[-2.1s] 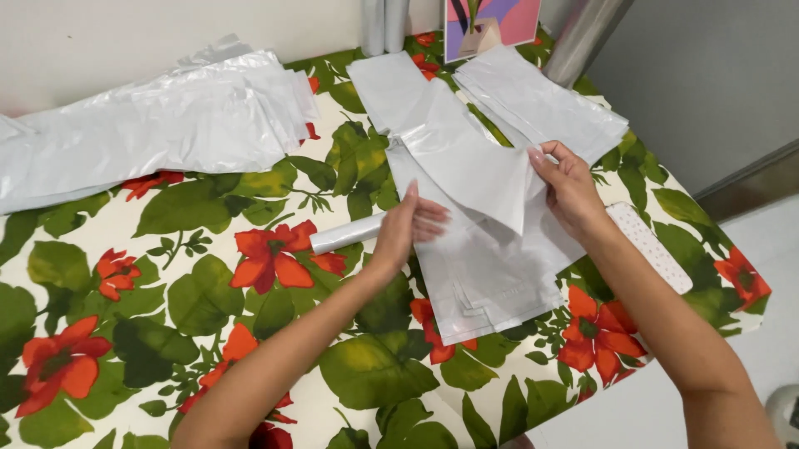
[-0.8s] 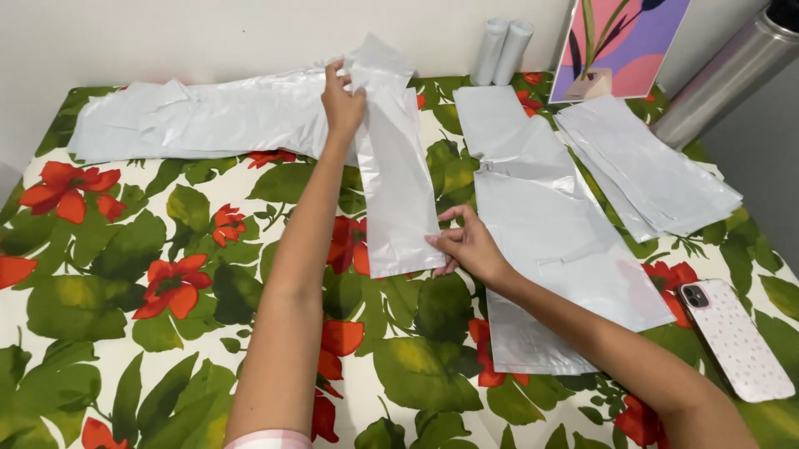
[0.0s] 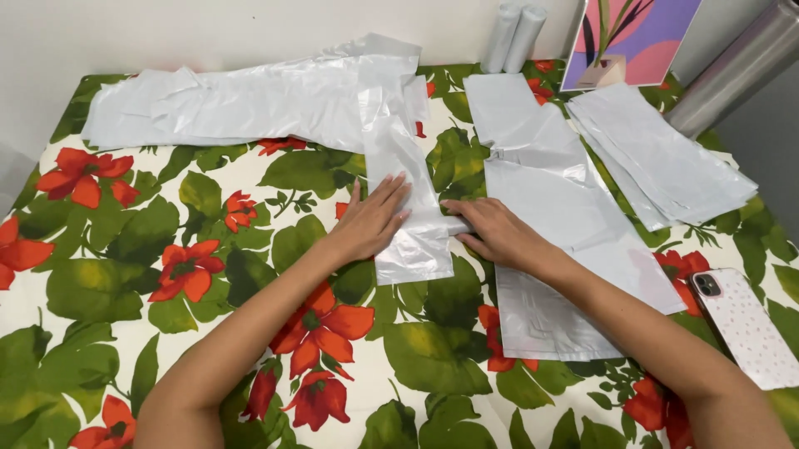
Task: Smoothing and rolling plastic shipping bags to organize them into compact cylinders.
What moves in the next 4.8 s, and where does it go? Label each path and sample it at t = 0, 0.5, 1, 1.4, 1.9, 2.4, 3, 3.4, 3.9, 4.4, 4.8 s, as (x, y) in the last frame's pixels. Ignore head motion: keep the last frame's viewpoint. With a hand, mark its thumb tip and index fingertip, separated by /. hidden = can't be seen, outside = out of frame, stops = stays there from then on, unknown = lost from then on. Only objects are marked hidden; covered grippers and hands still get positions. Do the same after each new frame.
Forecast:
roll of white plastic bags: (454, 224) (499, 232) (453, 216) (414, 231) (409, 250) (415, 270) (417, 276) (418, 276) (421, 274) (419, 266) (424, 264)
left hand: (407, 214)/(409, 187) (428, 220)/(429, 184) (410, 201)/(424, 188) (398, 243)/(405, 222) (400, 268)/(406, 231) (398, 252)/(410, 235) (403, 285)/(411, 267) (405, 288)/(413, 268) (414, 285)/(416, 264) (411, 277)/(418, 256) (408, 264)/(406, 244)
right hand: (461, 234)/(448, 204) (527, 245)/(511, 221) (473, 233)/(466, 204) (438, 237)/(430, 224) (429, 258)/(419, 245) (439, 276)/(425, 263) (447, 290)/(426, 267) (451, 285)/(428, 267) (447, 281)/(434, 268) (443, 275)/(432, 259) (449, 266)/(446, 240)

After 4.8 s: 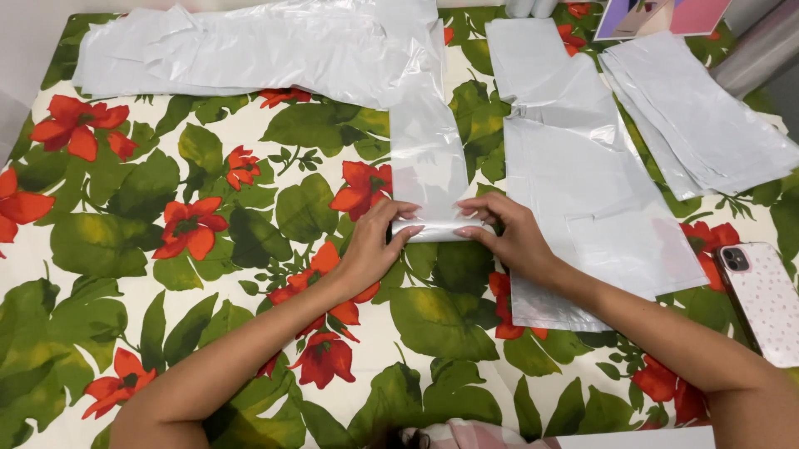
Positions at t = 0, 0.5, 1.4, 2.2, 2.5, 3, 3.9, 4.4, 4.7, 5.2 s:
roll of white plastic bags: (436, 232) (438, 229) (438, 219) (439, 215) stops
left hand: (418, 231)/(417, 209) (409, 222)/(421, 208) (426, 229)/(435, 205) (415, 212)/(411, 198) (414, 205)/(406, 192) (427, 231)/(428, 207) (422, 209)/(422, 198) (432, 226)/(431, 207) stops
right hand: (462, 234)/(459, 206) (462, 226)/(460, 205) (457, 225)/(449, 214) (459, 211)/(472, 195) (460, 210)/(474, 194) (452, 218)/(450, 209) (477, 200)/(467, 194) (455, 223)/(451, 208) (455, 221)/(449, 206) (456, 221)/(447, 202)

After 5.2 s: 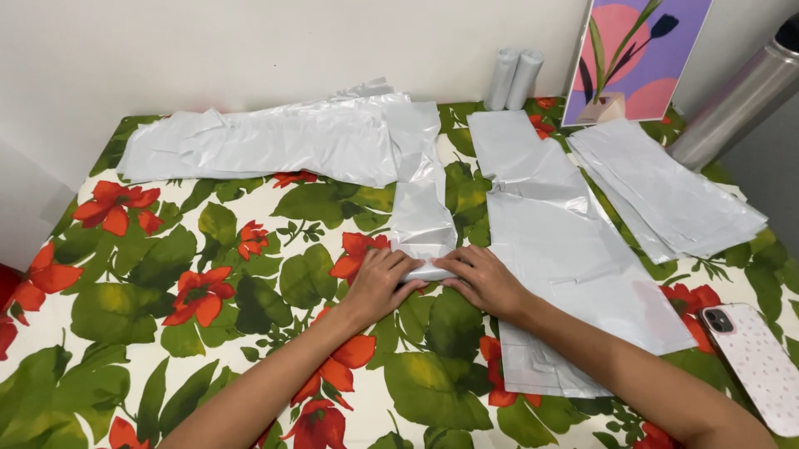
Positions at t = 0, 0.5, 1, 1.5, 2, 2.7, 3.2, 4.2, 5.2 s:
left hand: (424, 283)/(421, 264) (421, 282)/(419, 263) (417, 277)/(416, 258) (414, 274)/(414, 258) (414, 265)/(415, 252) (416, 275)/(420, 257) (417, 270)/(418, 255) (421, 275)/(428, 262) (414, 255)/(415, 249)
right hand: (444, 281)/(435, 263) (443, 281)/(436, 265) (446, 276)/(440, 260) (444, 273)/(439, 260) (450, 262)/(443, 256) (448, 261)/(446, 236) (446, 271)/(443, 258) (447, 257)/(448, 243) (453, 254)/(454, 235)

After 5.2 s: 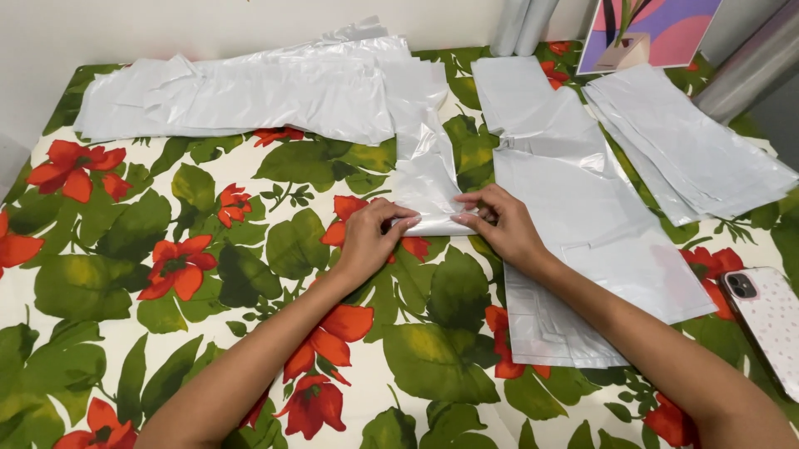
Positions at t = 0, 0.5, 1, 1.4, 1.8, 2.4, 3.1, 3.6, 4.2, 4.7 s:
roll of white plastic bags: (436, 226) (435, 223) (434, 224) (447, 244) (447, 243) (448, 246) (446, 243) (447, 240) (441, 235) (440, 233)
left hand: (414, 223)/(414, 216) (412, 218)/(414, 211) (436, 247)/(436, 235) (437, 252)/(446, 235) (436, 252)/(444, 233) (438, 255)/(444, 239) (425, 241)/(436, 230) (435, 258)/(439, 238) (433, 243)/(431, 236) (432, 241)/(431, 230)
right hand: (456, 221)/(457, 201) (458, 219)/(462, 207) (433, 234)/(414, 208) (441, 123)/(467, 100) (436, 96)/(446, 71) (431, 122)/(424, 112) (466, 242)/(466, 226) (466, 222)/(463, 211) (433, 97)/(423, 99) (422, 125)/(416, 123)

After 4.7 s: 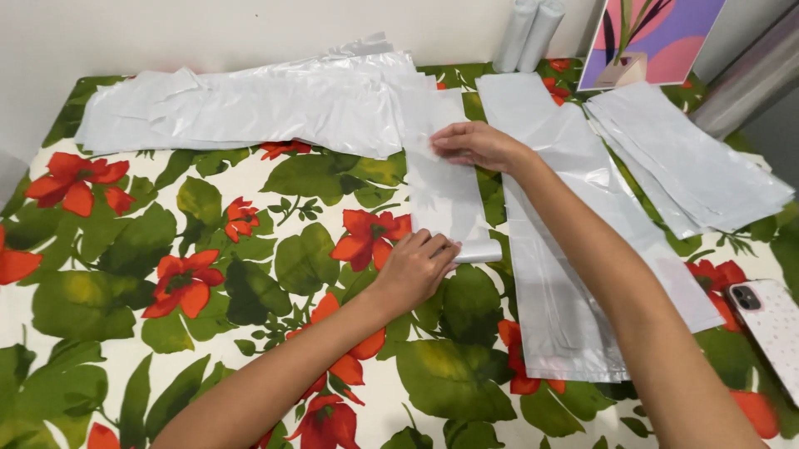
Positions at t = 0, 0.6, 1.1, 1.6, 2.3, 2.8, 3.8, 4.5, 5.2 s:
right hand: (441, 144)/(434, 142) (451, 122)/(441, 125) (504, 104)/(525, 64) (482, 211)/(470, 198) (463, 142)/(457, 137) (499, 102)/(506, 78) (486, 249)/(482, 239) (460, 161)/(486, 130) (485, 240)/(479, 231)

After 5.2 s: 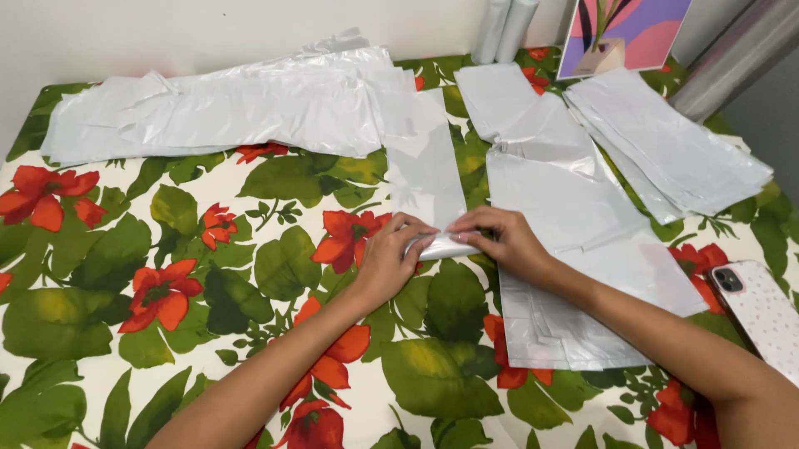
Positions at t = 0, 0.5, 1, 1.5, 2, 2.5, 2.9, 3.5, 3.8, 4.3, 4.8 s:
roll of white plastic bags: (444, 246) (451, 245) (454, 244) (453, 245) (439, 249) (445, 246) (447, 244) (450, 235) (449, 233) (442, 229) (445, 224)
left hand: (428, 241)/(435, 234) (432, 247)/(443, 241) (442, 253)/(444, 230) (449, 255)/(448, 226) (395, 231)/(414, 187) (430, 260)/(430, 244) (426, 246)/(430, 237) (421, 243)/(441, 233) (436, 242)/(438, 229) (426, 227)/(424, 215) (411, 218)/(427, 213)
right hand: (459, 228)/(453, 220) (461, 230)/(459, 220) (485, 268)/(495, 205) (470, 287)/(481, 213) (478, 265)/(461, 248) (478, 254)/(472, 242) (466, 244)/(466, 235) (466, 230)/(469, 217) (454, 245)/(453, 226) (465, 223)/(464, 218) (467, 217)/(467, 210)

